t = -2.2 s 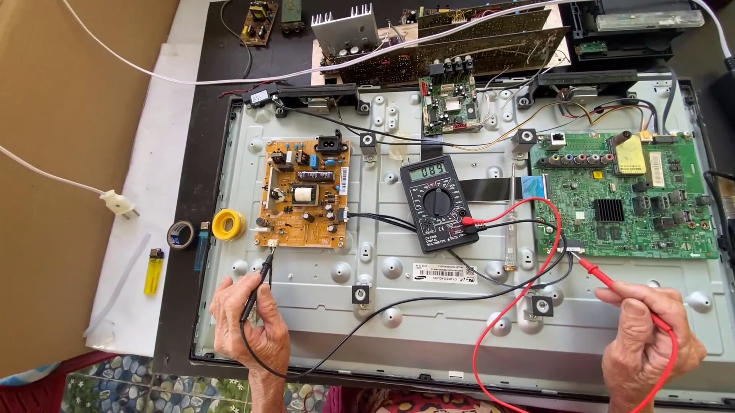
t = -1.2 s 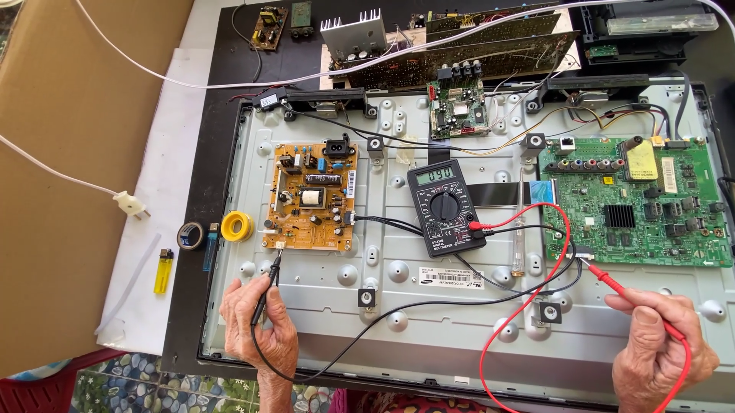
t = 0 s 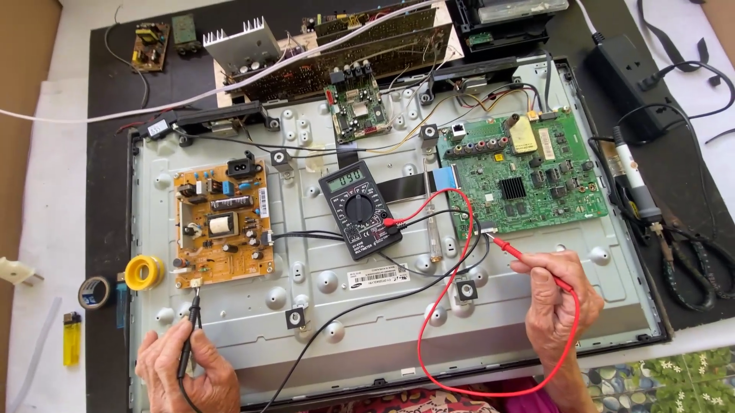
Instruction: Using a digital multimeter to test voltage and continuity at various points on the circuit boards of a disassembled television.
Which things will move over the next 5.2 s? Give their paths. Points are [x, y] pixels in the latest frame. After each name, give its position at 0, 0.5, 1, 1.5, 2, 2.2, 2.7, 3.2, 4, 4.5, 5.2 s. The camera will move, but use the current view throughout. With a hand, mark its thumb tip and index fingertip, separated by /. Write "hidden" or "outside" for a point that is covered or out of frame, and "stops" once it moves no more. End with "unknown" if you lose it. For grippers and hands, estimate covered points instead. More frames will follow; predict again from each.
right hand: [540, 266]/[527, 258] [540, 266]/[526, 258] [536, 272]/[523, 262] [538, 272]/[524, 262] [537, 264]/[521, 260] [545, 270]/[531, 260] [555, 273]/[533, 258] [545, 265]/[532, 258] stops

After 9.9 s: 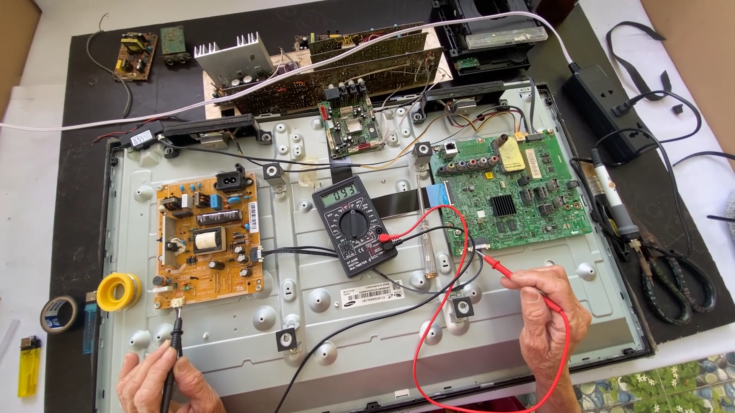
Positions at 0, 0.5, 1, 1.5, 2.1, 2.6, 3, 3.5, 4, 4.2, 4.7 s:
right hand: [530, 286]/[514, 280] [532, 285]/[516, 278] [531, 286]/[515, 278] [533, 283]/[518, 276] [535, 284]/[520, 279] [537, 280]/[524, 274] stops

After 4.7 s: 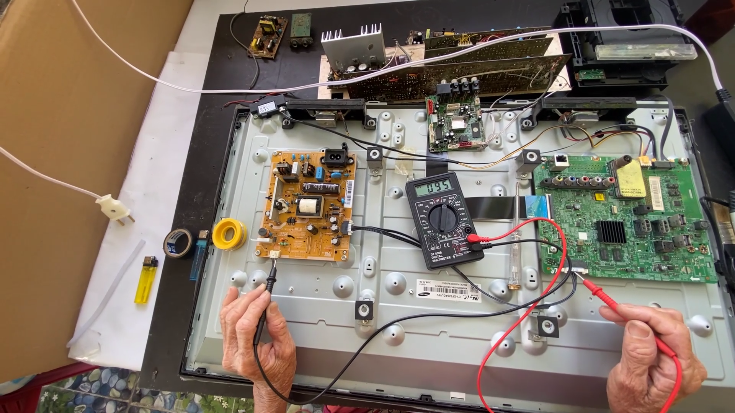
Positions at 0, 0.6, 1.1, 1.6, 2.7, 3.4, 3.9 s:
red multimeter probe: [613, 305] [614, 306] [613, 307] [616, 312] [612, 308] [477, 316] hidden
black multimeter probe: [264, 304] [266, 303] [263, 304] [258, 303] [262, 304] [408, 344] hidden
left hand: [268, 303]/[268, 296] [271, 303]/[268, 295] [268, 304]/[265, 295] [260, 301]/[255, 296] [265, 303]/[264, 297] [404, 387]/[405, 372] [454, 368]/[452, 377]
right hand: [638, 318]/[624, 308] [638, 320]/[624, 310] [637, 321]/[622, 311] [638, 325]/[618, 314] [637, 322]/[619, 312] [477, 404]/[448, 361] [454, 392]/[424, 351]

